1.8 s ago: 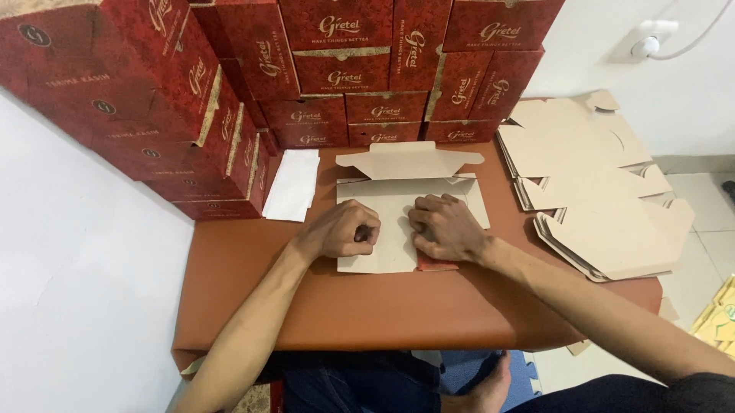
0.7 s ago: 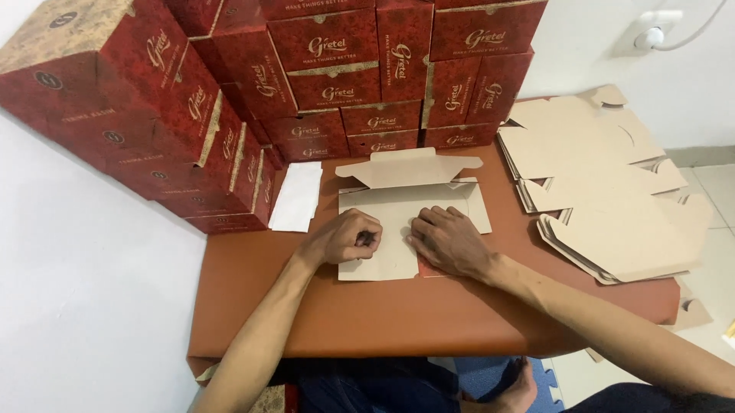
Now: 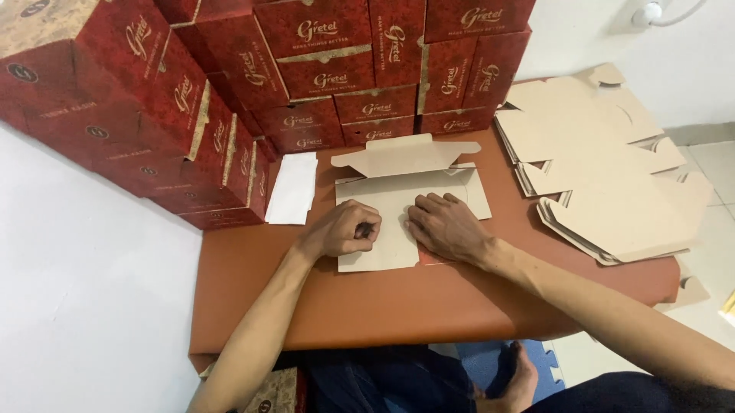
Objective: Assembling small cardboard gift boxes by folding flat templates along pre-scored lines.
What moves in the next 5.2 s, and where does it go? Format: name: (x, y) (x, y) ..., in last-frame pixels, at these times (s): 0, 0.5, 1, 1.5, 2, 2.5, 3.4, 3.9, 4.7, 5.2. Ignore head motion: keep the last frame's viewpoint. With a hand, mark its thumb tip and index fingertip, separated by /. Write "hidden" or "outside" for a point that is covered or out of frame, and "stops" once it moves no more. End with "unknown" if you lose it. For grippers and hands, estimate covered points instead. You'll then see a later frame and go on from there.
red and tan cardboard gift box: (407, 204) (406, 206) (406, 206) (406, 200) (402, 215) (402, 221) (409, 219) (411, 221) (408, 208) (407, 200)
left hand: (371, 247)/(365, 245) (371, 248)/(365, 247) (371, 248)/(364, 246) (367, 227)/(364, 225) (375, 229)/(385, 210) (376, 235)/(392, 210) (369, 228)/(383, 216) (377, 237)/(386, 219) (381, 251)/(386, 242) (382, 235)/(397, 211)
right hand: (409, 222)/(415, 220) (409, 221)/(415, 220) (408, 223)/(416, 224) (409, 218)/(415, 217) (409, 230)/(410, 196) (412, 238)/(409, 205) (486, 278)/(461, 253) (466, 302)/(425, 249) (437, 235)/(437, 226) (430, 228)/(419, 210)

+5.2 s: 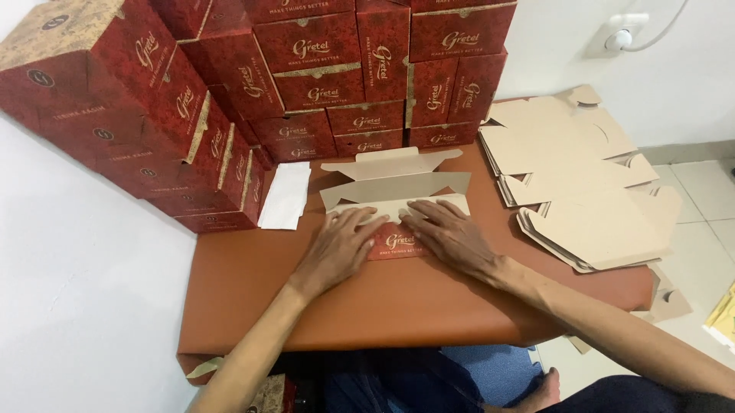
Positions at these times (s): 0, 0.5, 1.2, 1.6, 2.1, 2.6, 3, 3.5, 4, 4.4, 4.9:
red and tan cardboard gift box: (395, 208) (394, 210) (396, 223) (399, 230) (400, 230) (394, 234) stops
left hand: (370, 241)/(385, 218) (380, 254)/(387, 227) (387, 278)/(387, 275) (381, 296)/(388, 263) (381, 305)/(390, 271) (380, 307)/(389, 274) (379, 295)/(391, 271) (342, 226)/(351, 206) (379, 251)/(372, 224) (412, 281)/(394, 245) (399, 277)/(383, 241)
right hand: (417, 234)/(407, 217) (407, 255)/(398, 223) (419, 266)/(419, 262) (440, 226)/(425, 195) (443, 229)/(440, 194) (417, 238)/(401, 223) (424, 251)/(401, 231) (421, 246)/(400, 233) (420, 246)/(400, 234) (420, 244)/(404, 235) (424, 220)/(417, 210)

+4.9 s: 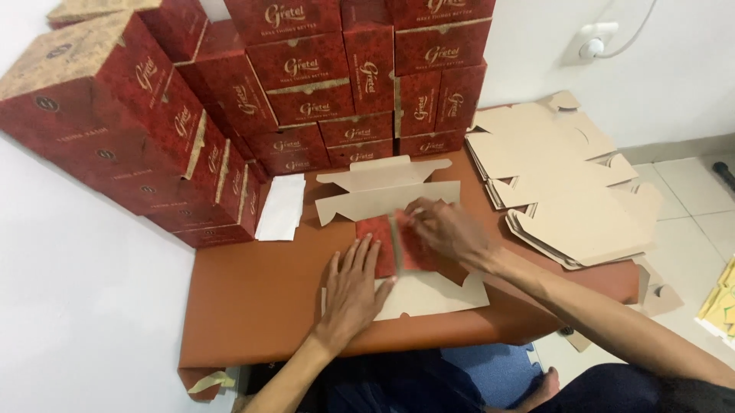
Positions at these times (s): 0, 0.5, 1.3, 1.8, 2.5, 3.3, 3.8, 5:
red and tan cardboard gift box: (390, 239) (378, 254) (420, 224) (417, 222) (423, 215) (420, 214) (420, 213) (407, 205)
left hand: (394, 278)/(376, 243) (329, 272)/(340, 242) (346, 206)/(353, 177) (342, 297)/(354, 282) (377, 251)/(381, 240) (386, 250)/(387, 243) (385, 250)/(387, 244) (385, 249)/(381, 232)
right hand: (416, 221)/(409, 212) (446, 172)/(444, 153) (525, 221)/(530, 201) (413, 249)/(403, 250) (403, 253)/(392, 248) (457, 235)/(429, 223) (493, 264)/(440, 226) (423, 235)/(412, 231)

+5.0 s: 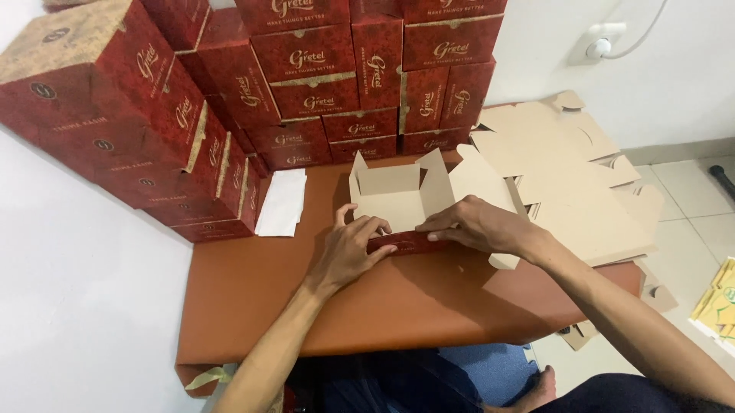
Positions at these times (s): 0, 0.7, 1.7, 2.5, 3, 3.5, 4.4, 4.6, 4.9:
red and tan cardboard gift box: (413, 206) (415, 206) (406, 204) (401, 202) (395, 228) (414, 232) (403, 219) (398, 216) (393, 212)
left hand: (389, 250)/(386, 233) (392, 251)/(389, 234) (389, 252)/(387, 232) (392, 255)/(388, 238) (341, 247)/(354, 231) (377, 251)/(385, 235) (378, 289)/(392, 260) (377, 291)/(394, 256) (378, 286)/(390, 249)
right hand: (430, 237)/(419, 232) (424, 237)/(415, 226) (413, 240)/(414, 234) (404, 247)/(407, 240) (424, 239)/(440, 239) (448, 199)/(441, 198) (467, 283)/(457, 275) (445, 267)/(453, 253) (446, 237)/(445, 231)

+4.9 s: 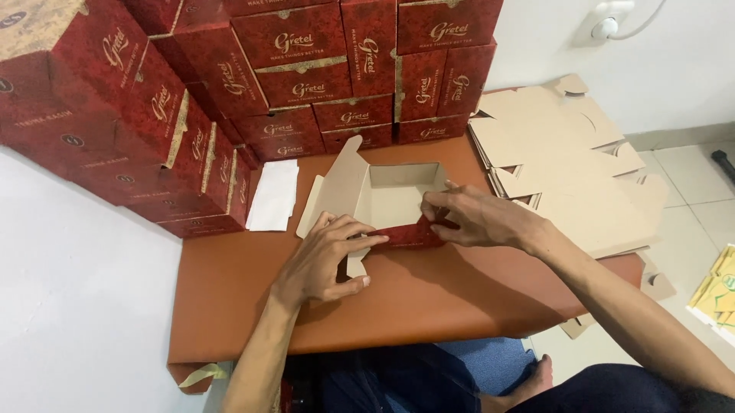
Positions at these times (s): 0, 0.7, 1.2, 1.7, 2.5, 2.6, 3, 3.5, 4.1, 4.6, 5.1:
red and tan cardboard gift box: (385, 204) (384, 201) (384, 202) (382, 203) (384, 197) (384, 197) (378, 200) (381, 203) (385, 206) (395, 212) (397, 214)
left hand: (369, 283)/(382, 244) (377, 285)/(394, 242) (379, 280)/(395, 237) (378, 274)/(390, 238) (384, 263)/(386, 259) (385, 259)/(386, 254) (372, 234)/(376, 230) (390, 230)/(393, 229) (396, 238)/(398, 239) (365, 246)/(372, 238) (294, 210)/(277, 210)
right hand: (440, 230)/(439, 224) (424, 234)/(411, 226) (426, 231)/(412, 213) (424, 228)/(415, 217) (416, 230)/(425, 228) (415, 232)/(425, 229) (409, 235)/(423, 226) (412, 232)/(422, 227) (409, 222)/(416, 211) (438, 205)/(443, 204) (432, 206)/(443, 204)

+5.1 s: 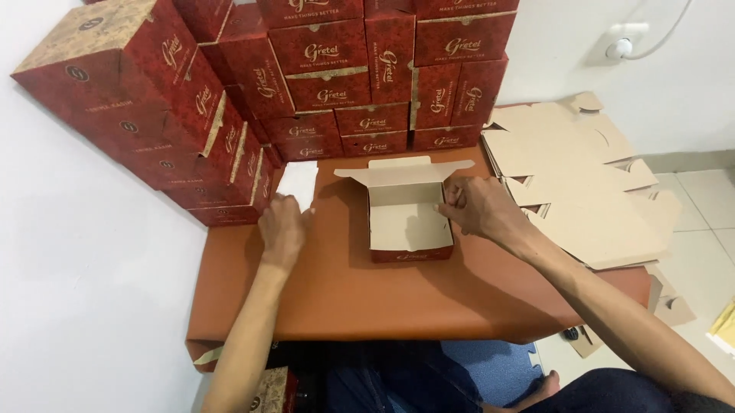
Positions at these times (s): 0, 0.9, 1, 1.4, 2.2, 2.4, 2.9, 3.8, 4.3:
red and tan cardboard gift box: (409, 215) (411, 216) (411, 216) (411, 216) (407, 215) (410, 201) (404, 187) (406, 205) (406, 201)
white paper sheet: (296, 188) (318, 165) (385, 166) (409, 200) (398, 209) (398, 209) (398, 209) (398, 209) hidden
left hand: (313, 209)/(297, 208) (307, 191)/(312, 185) (346, 203)/(355, 193) (383, 219)/(390, 208) (352, 175)/(344, 161) (341, 167)/(342, 159) (352, 181)/(348, 145) (374, 207)/(375, 173) (372, 216)/(377, 179)
right hand: (443, 210)/(454, 209) (434, 178)/(425, 152) (446, 157)/(431, 136) (439, 199)/(435, 187) (463, 163)/(462, 162) (472, 158)/(471, 140) (461, 169)/(463, 143) (447, 202)/(443, 164) (448, 209)/(438, 170)

